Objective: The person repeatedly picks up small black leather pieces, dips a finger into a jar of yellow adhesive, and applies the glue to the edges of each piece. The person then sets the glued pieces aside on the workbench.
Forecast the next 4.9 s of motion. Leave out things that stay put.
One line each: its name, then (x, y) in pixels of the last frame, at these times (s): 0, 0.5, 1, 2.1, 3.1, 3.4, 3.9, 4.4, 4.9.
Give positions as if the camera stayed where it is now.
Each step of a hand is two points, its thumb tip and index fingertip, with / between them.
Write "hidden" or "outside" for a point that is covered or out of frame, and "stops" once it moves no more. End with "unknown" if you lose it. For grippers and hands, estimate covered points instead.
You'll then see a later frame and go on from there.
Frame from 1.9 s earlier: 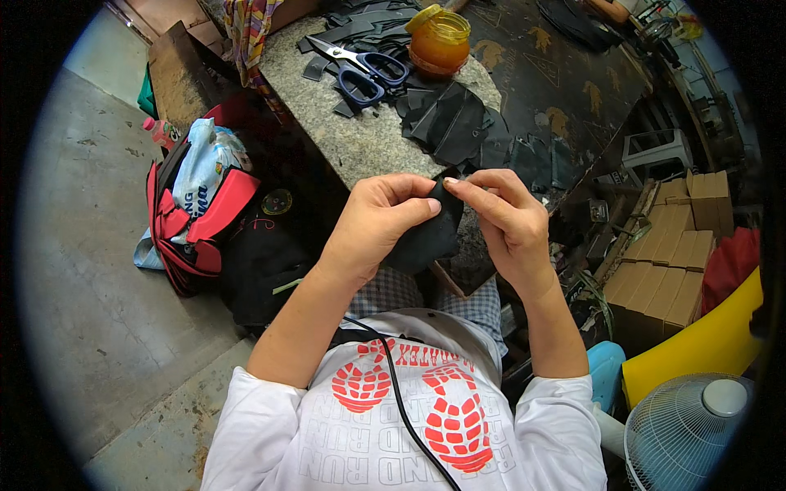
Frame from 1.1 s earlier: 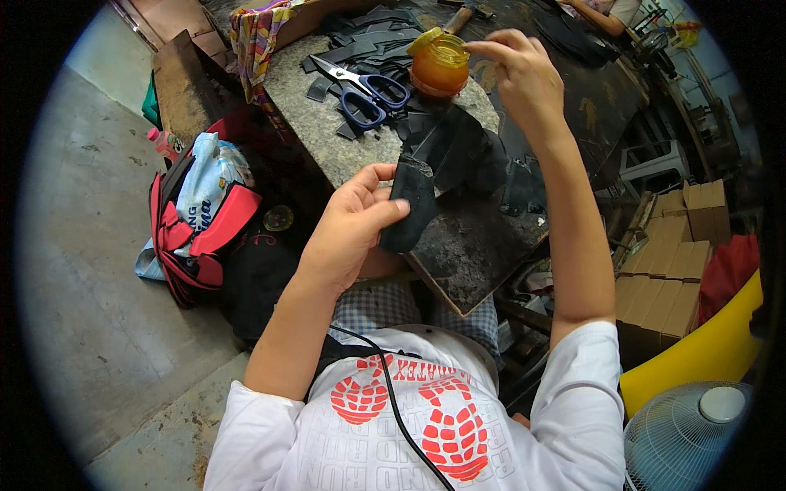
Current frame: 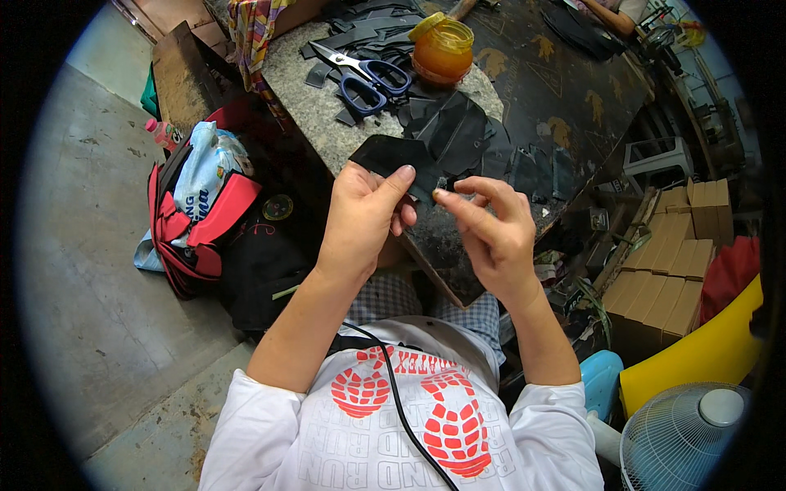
black leather piece: (398, 163) (401, 167) (415, 177) (579, 169) hidden hidden hidden (568, 171) (568, 171)
black leather piece: hidden hidden hidden hidden (438, 160) (422, 150) (423, 169) (439, 228) (447, 193)
left hand: (411, 164)/(409, 199) (415, 170)/(405, 198) (426, 184)/(418, 194) (439, 166)/(434, 150) (431, 156)/(426, 146) (421, 146)/(402, 121) (423, 160)/(424, 146) (440, 213)/(453, 199) (434, 183)/(435, 170)
right hand: (463, 222)/(440, 196) (472, 236)/(447, 219) (482, 232)/(459, 201) (588, 156)/(605, 137) (503, 31)/(480, 29) (489, 36)/(462, 31) (516, 99)/(491, 86) (480, 195)/(457, 182) (489, 224)/(492, 172)

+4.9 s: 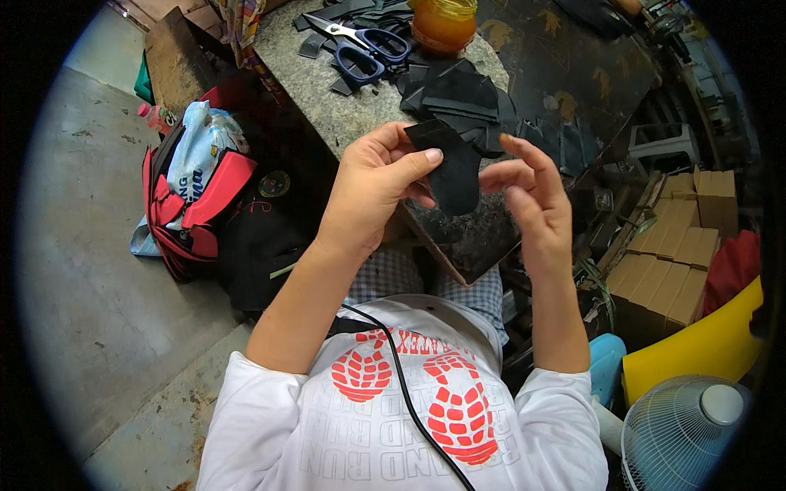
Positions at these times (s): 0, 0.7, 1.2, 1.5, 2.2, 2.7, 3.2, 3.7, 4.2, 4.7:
black leather piece: (450, 164) (423, 146) (427, 146) (501, 165) (583, 140) (585, 140) (588, 139) stops
black leather piece: hidden hidden hidden hidden hidden (448, 100) (439, 120) (467, 213) stops
left hand: (436, 153)/(436, 140) (433, 152)/(414, 126) (443, 163)/(421, 129) (475, 193)/(467, 158) (439, 139)/(451, 114) (449, 119)/(459, 102) (432, 119)/(434, 105) (455, 210)/(447, 197) stops
right hand: (495, 198)/(498, 142) (465, 214)/(459, 176) (492, 216)/(484, 185) (525, 179)/(549, 126) (589, 99)/(593, 76) (491, 3)/outside (498, 60)/(490, 33) (507, 220)/(500, 189) (504, 218)/(488, 188) (508, 229)/(489, 208)

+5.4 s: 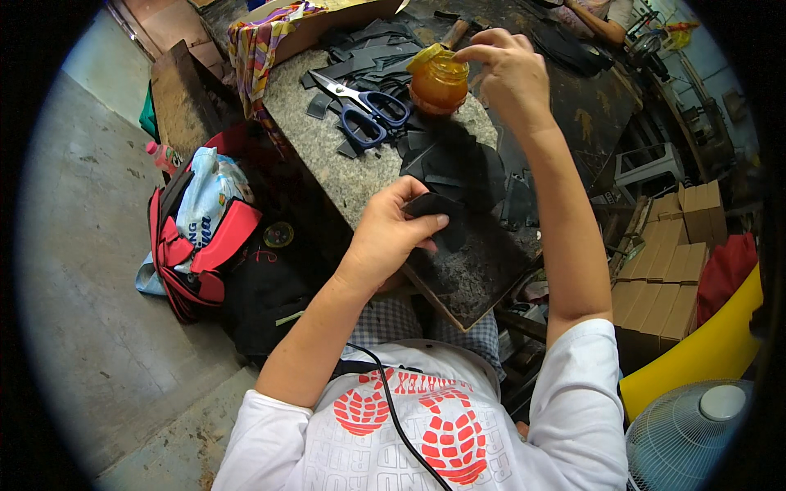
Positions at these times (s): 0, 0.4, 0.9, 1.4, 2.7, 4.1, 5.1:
black leather piece: (432, 212) (408, 193) (417, 201) (427, 205) (533, 154) stops
black leather piece: hidden hidden hidden hidden (455, 198) (438, 271) (427, 239)
left hand: (446, 218)/(436, 198) (413, 189)/(404, 175) (429, 202)/(415, 185) (438, 207)/(423, 187) (430, 212)/(433, 207) (445, 256)/(449, 239) (424, 241)/(422, 211)
right hand: (483, 62)/(458, 56) (496, 180)/(475, 161) (474, 246)/(459, 218) (476, 260)/(456, 236) (475, 205)/(485, 151) (457, 270)/(457, 233) (494, 73)/(464, 61)

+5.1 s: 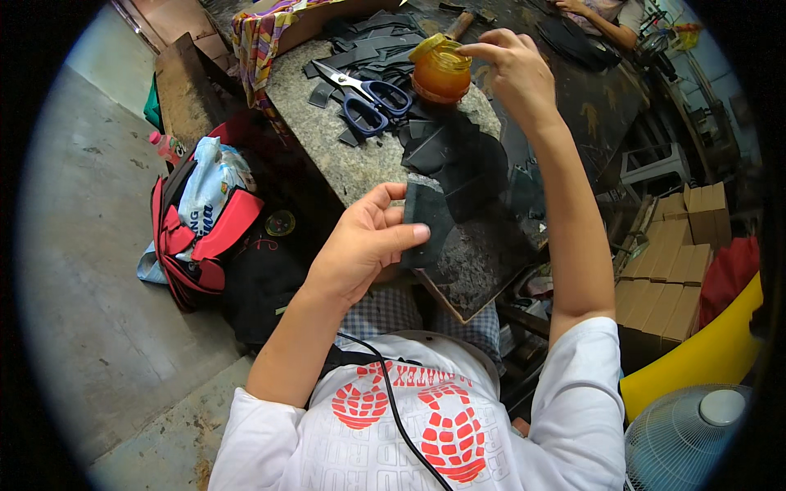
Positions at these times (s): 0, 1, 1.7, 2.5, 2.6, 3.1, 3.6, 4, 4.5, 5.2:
black leather piece: (426, 222) (406, 184) (410, 185) (518, 130) stops
black leather piece: hidden hidden hidden hidden (448, 195) (435, 222) (431, 232) (439, 243) (435, 261) (452, 217)
left hand: (423, 224)/(422, 194) (420, 189)/(416, 171) (423, 191)/(420, 172) (439, 199)/(436, 176) (438, 210)/(440, 185) (423, 207)/(434, 197) (431, 208)/(423, 183) (442, 226)/(443, 208) (443, 244)/(453, 233) (461, 229)/(453, 199)
right hand: (497, 60)/(467, 48) (469, 237)/(444, 216) (474, 235)/(453, 218) (526, 126)/(533, 98) (528, 120)/(534, 92) (478, 50)/(449, 44) (510, 115)/(498, 88) (476, 221)/(471, 181) (474, 244)/(457, 227) (477, 256)/(502, 193)

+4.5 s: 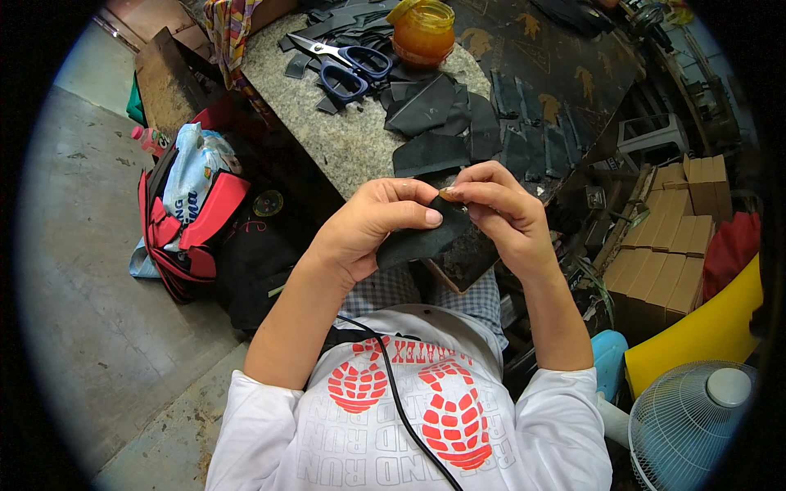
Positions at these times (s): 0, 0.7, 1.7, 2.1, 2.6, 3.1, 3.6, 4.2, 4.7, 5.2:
black leather piece: (425, 233) (441, 184) (436, 182) (532, 98) stops
black leather piece: (430, 155) (430, 155) (430, 155) (430, 155) (444, 153) (404, 184) (436, 201) (428, 217) (420, 211) (427, 208)
left hand: (434, 215)/(444, 203) (453, 198)/(443, 167) (448, 193)/(441, 166) (432, 179)/(421, 163) (431, 174)/(435, 152) (391, 168)/(400, 156) (429, 190)/(426, 161) (424, 201)/(437, 188) (415, 193)/(429, 180) (422, 191)/(434, 180)
right hand: (468, 214)/(448, 196) (472, 227)/(495, 159) (489, 215)/(478, 183) (547, 103)/(560, 65) (525, 53)/(520, 32) (475, 14)/(455, 9) (452, 184)/(455, 116) (471, 203)/(456, 183) (469, 213)/(453, 198) (480, 223)/(455, 196)

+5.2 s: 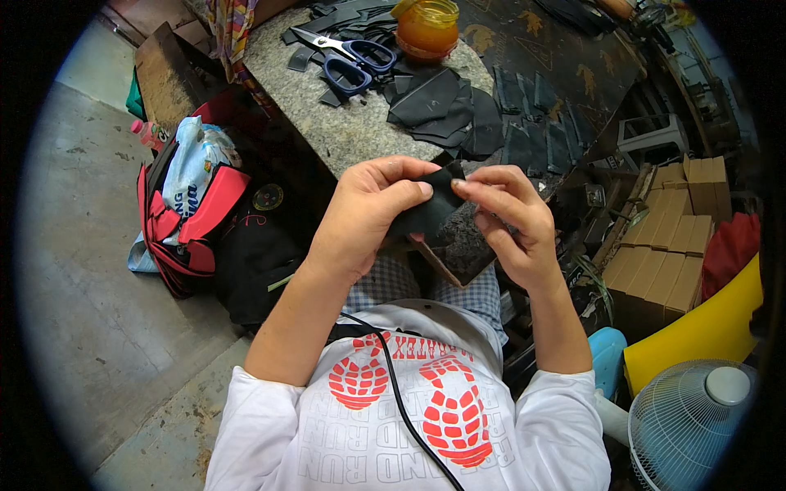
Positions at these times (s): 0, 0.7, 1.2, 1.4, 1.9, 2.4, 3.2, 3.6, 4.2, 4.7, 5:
black leather piece: (430, 201) (418, 166) (411, 152) (412, 155) (459, 183) (575, 89) (500, 61) (488, 72) stops
black leather piece: hidden hidden hidden hidden hidden hidden hidden hidden (414, 113) (456, 177) (456, 234)
left hand: (426, 184)/(437, 173) (433, 178)/(424, 148) (425, 155)/(413, 137) (430, 158)/(415, 138) (469, 205)/(464, 181) (408, 153)/(406, 127) (409, 156)/(407, 133) (413, 154)/(412, 131) (416, 137)/(398, 104) (427, 178)/(435, 169) (431, 220)/(445, 216)
right hand: (483, 217)/(458, 189) (477, 212)/(474, 158) (448, 237)/(435, 195) (459, 222)/(449, 189) (472, 209)/(503, 144) (583, 89)/(593, 64) (507, 55)/(509, 28) (494, 36)/(485, 17) (492, 18)/(466, 13) (526, 152)/(541, 100) (503, 216)/(519, 166)

